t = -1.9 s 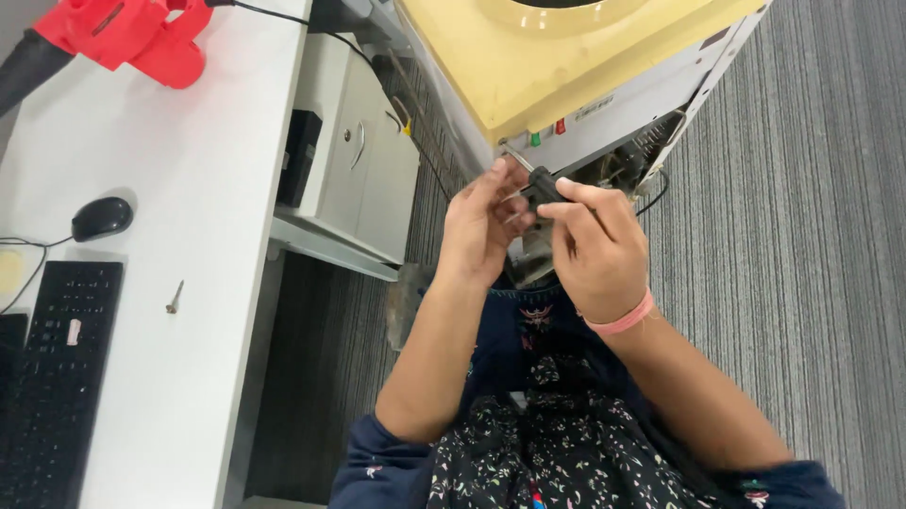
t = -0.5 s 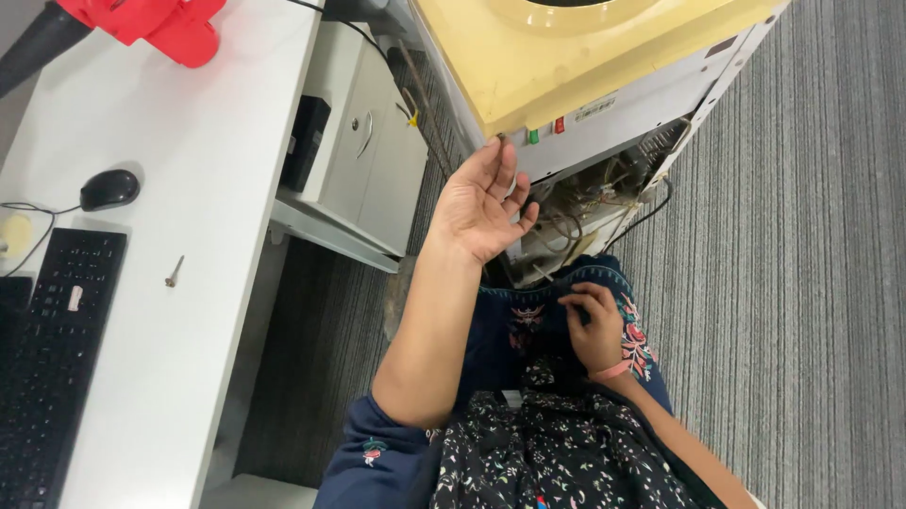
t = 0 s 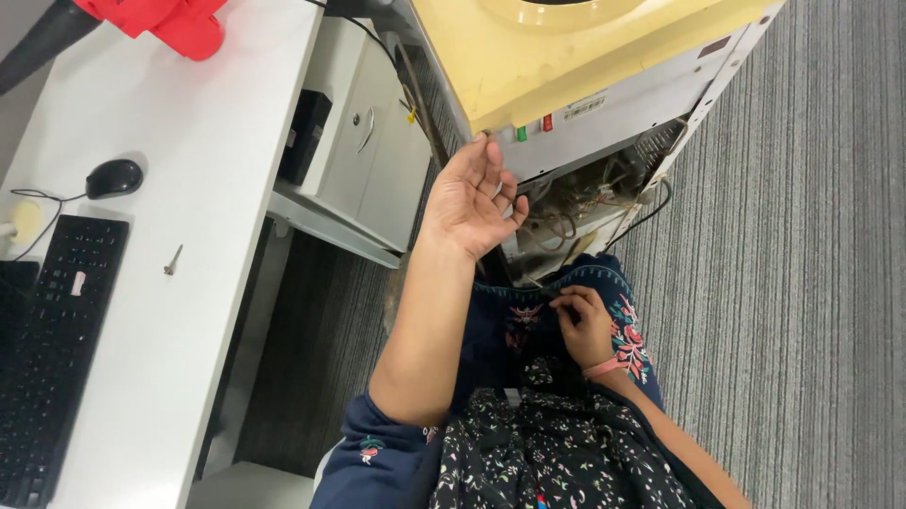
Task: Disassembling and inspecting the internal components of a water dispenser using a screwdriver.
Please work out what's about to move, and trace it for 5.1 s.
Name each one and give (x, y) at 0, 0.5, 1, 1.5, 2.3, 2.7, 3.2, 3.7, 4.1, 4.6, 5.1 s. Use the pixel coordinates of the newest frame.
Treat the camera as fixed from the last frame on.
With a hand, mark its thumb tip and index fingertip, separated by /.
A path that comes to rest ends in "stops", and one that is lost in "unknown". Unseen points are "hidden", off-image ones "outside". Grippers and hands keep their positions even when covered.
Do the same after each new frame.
black-handled screwdriver: (565, 305) (564, 303) (563, 303) (559, 302) (561, 288) (548, 292) (540, 297) (547, 300) (566, 290) (571, 287) (564, 290)
long metal screw: (174, 260) (174, 260) (174, 260) (174, 260) (174, 260) (174, 260) (174, 260) (174, 289) (166, 299) (154, 273) (154, 273)
short dark screw: (487, 136) (485, 132) (484, 134) (473, 140) (136, 319) (179, 295) hidden hidden hidden hidden (157, 291)
left hand: (481, 136)/(487, 146) (483, 132)/(491, 147) (478, 129)/(490, 143) (469, 140)/(481, 148) (152, 314)/(148, 319) (190, 292)/(185, 291) (220, 281)/(188, 262) (201, 285)/(188, 281) (200, 289)/(190, 297) (203, 304)/(170, 309) (249, 309)/(179, 312)
right hand: (559, 306)/(556, 301) (558, 305)/(554, 299) (557, 304)/(553, 299) (554, 304)/(550, 299) (556, 289)/(555, 284) (549, 296)/(543, 289) (542, 302)/(536, 296) (548, 305)/(543, 298) (566, 296)/(560, 287) (568, 292)/(564, 283) (557, 294)/(555, 286)

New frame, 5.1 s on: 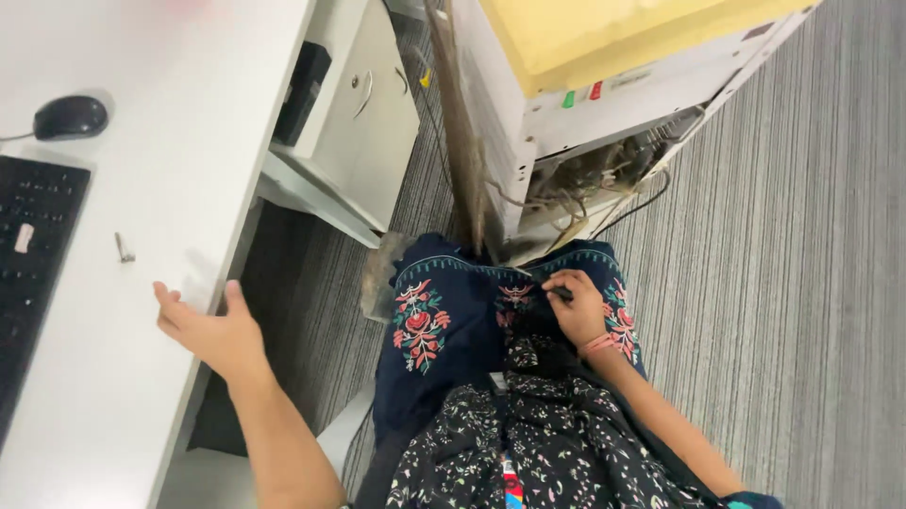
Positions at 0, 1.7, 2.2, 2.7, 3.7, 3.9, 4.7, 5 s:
black-handled screwdriver: (558, 290) (571, 288) (567, 261) (558, 255) (554, 263) (553, 261) (558, 268) (561, 272)
yellow plastic dispenser cover with round opening: (609, 28) outside outside outside (64, 406) (111, 281) (156, 95) (124, 81)
left hand: (233, 287)/(154, 285) outside (2, 433)/outside outside (184, 434)/(170, 401) (213, 347)/(194, 316) (165, 167)/(172, 138) (129, 142)/(124, 137)
right hand: (550, 294)/(550, 285) (562, 291)/(563, 285) (562, 266)/(564, 260) (555, 260)/(557, 253) (551, 269)/(552, 262) (551, 267)/(551, 260) (554, 271)/(554, 262) (556, 276)/(555, 267)

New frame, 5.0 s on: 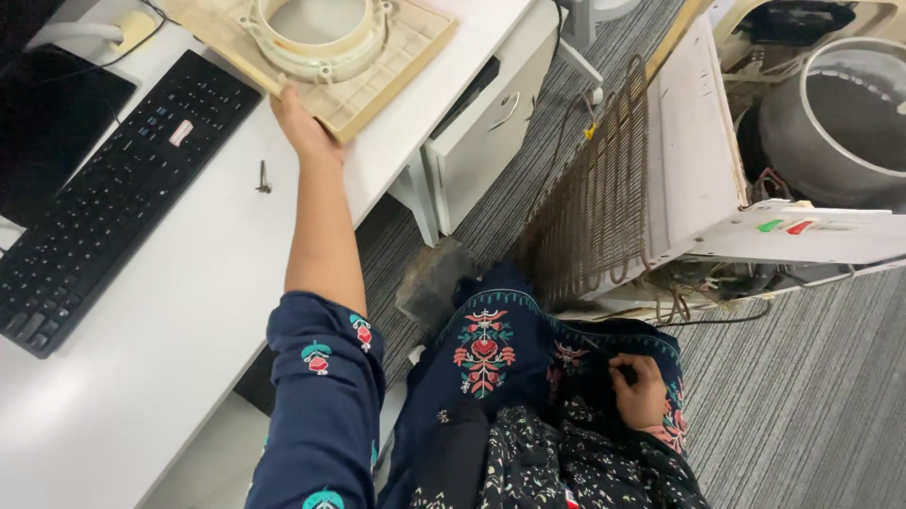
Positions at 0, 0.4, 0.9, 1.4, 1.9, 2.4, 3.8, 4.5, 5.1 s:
black-handled screwdriver: (621, 368) (613, 367) (611, 366) (628, 375) (650, 370) (685, 288) (706, 279) stops
yellow plastic dispenser cover with round opening: (314, 28) (305, 1) stops
left hand: (288, 84)/(279, 74) (260, 124)/(251, 122) (461, 229)/(437, 196) (737, 215)/(761, 187) (729, 216)/(735, 189) (762, 203)/(719, 201) (753, 197)/(714, 202) (749, 193)/(715, 198) (743, 194)/(716, 199)
right hand: (614, 369)/(617, 361) (606, 367)/(608, 359) (603, 364)/(610, 356) (619, 376)/(625, 369) (651, 380)/(652, 373) (686, 311)/(685, 283) (724, 285)/(693, 278) (719, 291)/(695, 272) (719, 293)/(693, 273)

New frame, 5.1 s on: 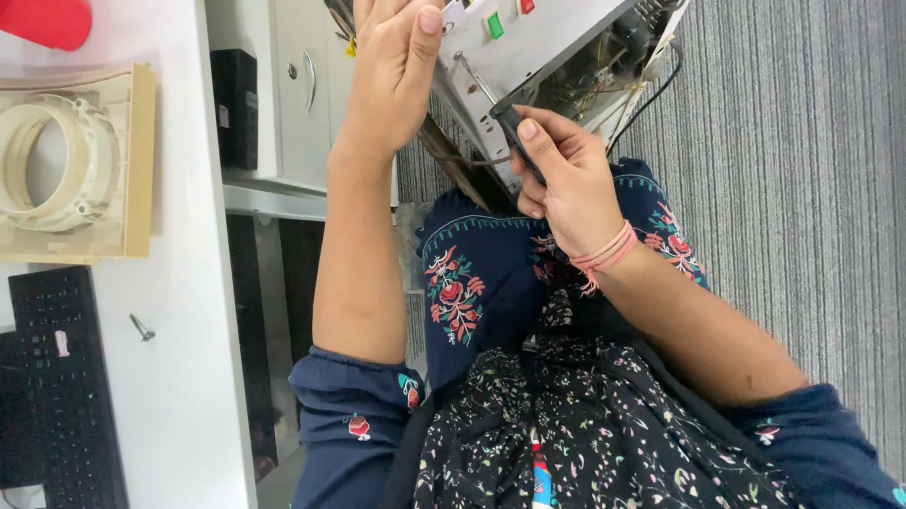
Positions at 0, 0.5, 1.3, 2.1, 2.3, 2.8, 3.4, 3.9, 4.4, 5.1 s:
black-handled screwdriver: (510, 123) (508, 123) (498, 117) (493, 101) (493, 110) (502, 89) (504, 103) (487, 100) stops
left hand: (430, 13)/(443, 24) (429, 16)/(446, 22) (420, 28)/(440, 18) (423, 25)/(423, 41) (421, 18)/(432, 14) (457, 27)/(438, 5) (453, 74)/outside (434, 135)/(407, 98) (485, 97)/(516, 101) (473, 96)/(510, 79)
right hand: (530, 124)/(504, 118) (527, 125)/(502, 117) (497, 132)/(503, 104) (506, 125)/(483, 101) (489, 120)/(493, 69) (518, 105)/(499, 65) (501, 113)/(504, 72) (503, 132)/(482, 122) (469, 149)/(449, 129) (497, 149)/(514, 103)

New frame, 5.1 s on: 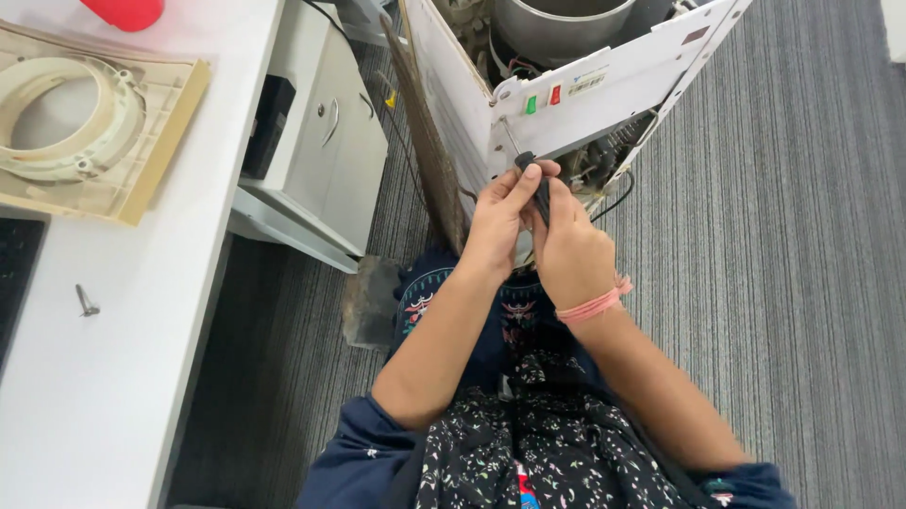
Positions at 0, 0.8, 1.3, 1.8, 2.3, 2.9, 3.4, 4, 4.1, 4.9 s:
black-handled screwdriver: (531, 173) (540, 172) (550, 179) (556, 180) (549, 172) (559, 181) (557, 185) (551, 181) (549, 179) (630, 227)
small silver screw: (503, 119) (503, 119) (503, 119) (503, 119) (503, 119) (503, 119) (503, 119) (521, 138) (521, 140) (494, 151)
left hand: (526, 167)/(551, 166) (532, 173)/(555, 174) (540, 166)/(560, 166) (538, 170)/(551, 161) (548, 170)/(560, 165) (547, 170)/(562, 162) (541, 169)/(556, 160) (513, 136)/(526, 138) (514, 137)/(526, 141) (503, 143)/(505, 156)
right hand: (535, 208)/(555, 181) (554, 183)/(570, 170) (549, 194)/(563, 176) (554, 196)/(571, 180) (554, 192)/(562, 179) (563, 200)/(571, 186) (553, 200)/(572, 182) (552, 205)/(554, 195) (557, 208)/(548, 199) (619, 238)/(630, 244)

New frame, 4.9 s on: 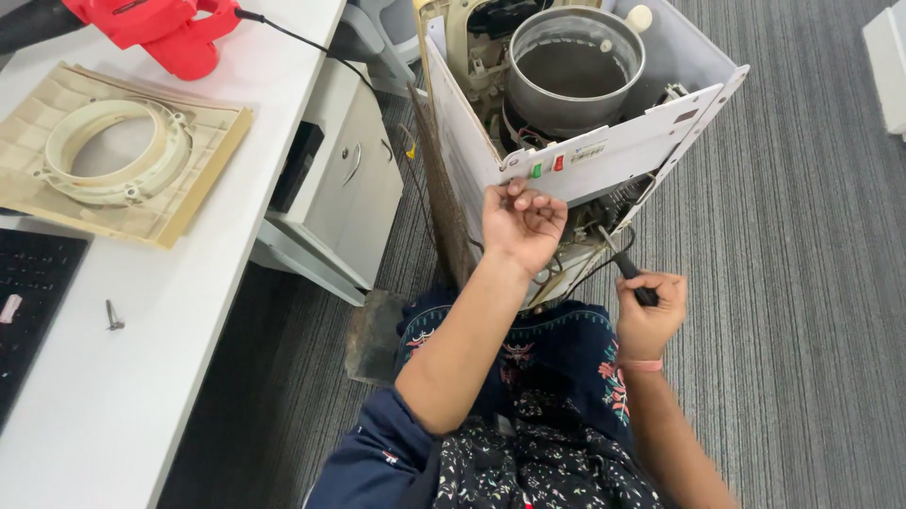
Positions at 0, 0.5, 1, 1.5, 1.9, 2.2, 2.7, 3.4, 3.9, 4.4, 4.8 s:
black-handled screwdriver: (627, 267) (604, 316) (599, 329) (593, 331) (591, 322) (580, 322) (578, 320) (571, 326) (562, 325) (543, 258) (540, 245)
small silver screw: (505, 188) (500, 189) (493, 185) (402, 237) (130, 347) (128, 310) (137, 297) (103, 295) stops
left hand: (513, 183)/(515, 195) (503, 181)/(504, 191) (494, 181)/(502, 186) (397, 238)/(406, 224) (145, 337)/(141, 327) (136, 309)/(132, 303) (149, 308)/(134, 305) (113, 345)/(88, 341) (301, 294)/(283, 276) (548, 161)/(547, 113) (545, 158)/(522, 154)
right hand: (617, 277)/(627, 282) (599, 320)/(608, 321) (590, 332)/(598, 331) (584, 334)/(591, 333) (580, 325)/(590, 323) (569, 323)/(578, 320) (568, 323)/(577, 319) (565, 330)/(574, 326) (570, 323)/(561, 324) (546, 275)/(543, 248) (540, 260)/(537, 237)

